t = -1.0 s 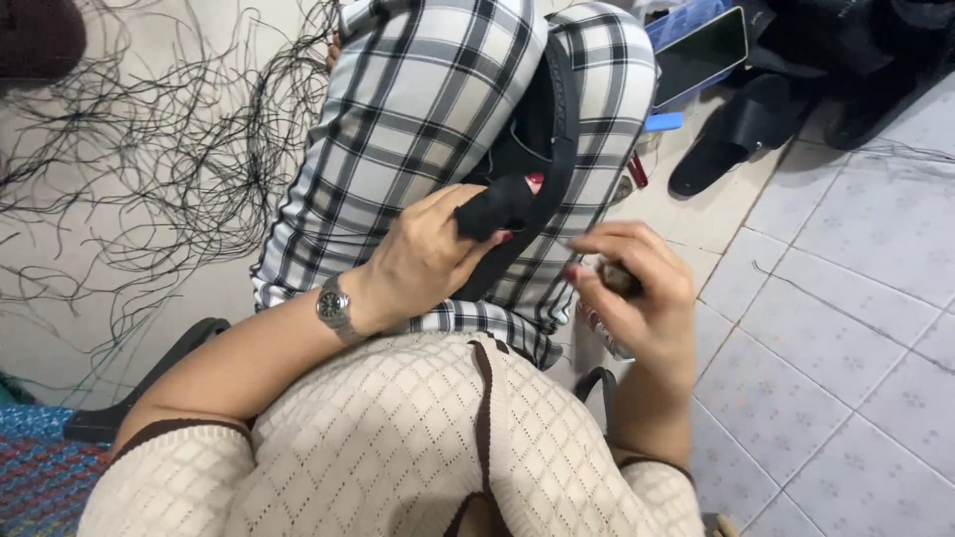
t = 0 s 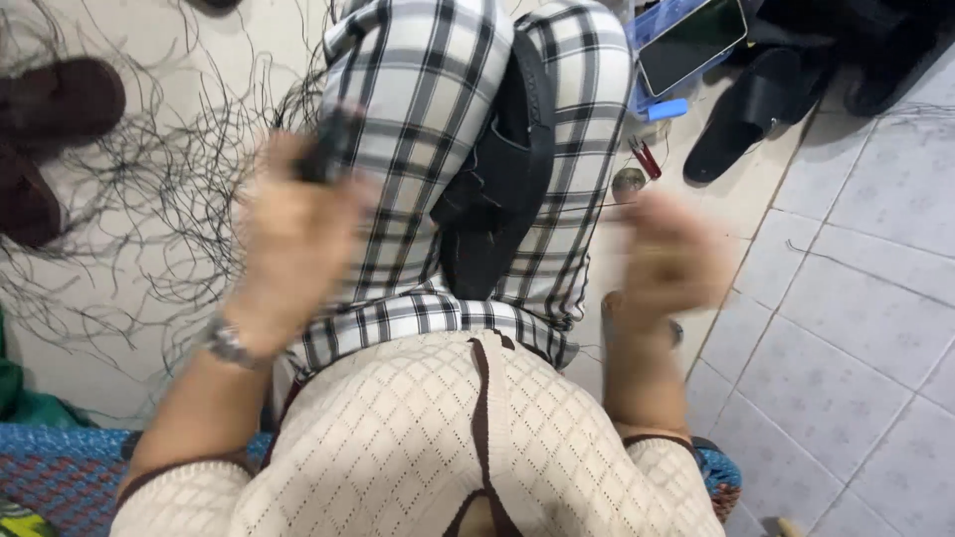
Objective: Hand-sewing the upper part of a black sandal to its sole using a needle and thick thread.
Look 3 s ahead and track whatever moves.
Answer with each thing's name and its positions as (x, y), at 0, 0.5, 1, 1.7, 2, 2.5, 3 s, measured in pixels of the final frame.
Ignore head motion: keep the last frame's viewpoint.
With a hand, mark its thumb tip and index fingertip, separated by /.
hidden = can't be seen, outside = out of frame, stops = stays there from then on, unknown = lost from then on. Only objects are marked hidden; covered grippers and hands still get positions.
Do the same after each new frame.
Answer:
black sandal: (500, 167) (513, 169) (515, 172) (502, 168) (514, 195) (484, 224) (484, 217)
sewing awl with round wooden handle: (657, 246) (660, 211) (587, 228) (581, 227) (550, 245) (550, 247) (599, 287)
thick black sewing thread: (567, 206) (573, 195) (518, 209) (505, 204) (482, 259) (470, 306) (454, 275)
left hand: (365, 188)/(334, 192) (459, 250)/(418, 230) (473, 235)/(439, 258) (460, 237)/(459, 256) (442, 271)/(432, 280) (460, 281)/(463, 263) (230, 233)/(196, 213)
right hand: (694, 202)/(712, 197) (639, 199)/(651, 164) (538, 211)/(546, 221) (539, 199)/(547, 215) (529, 220)/(579, 166) (515, 238)/(552, 176) (567, 263)/(591, 230)

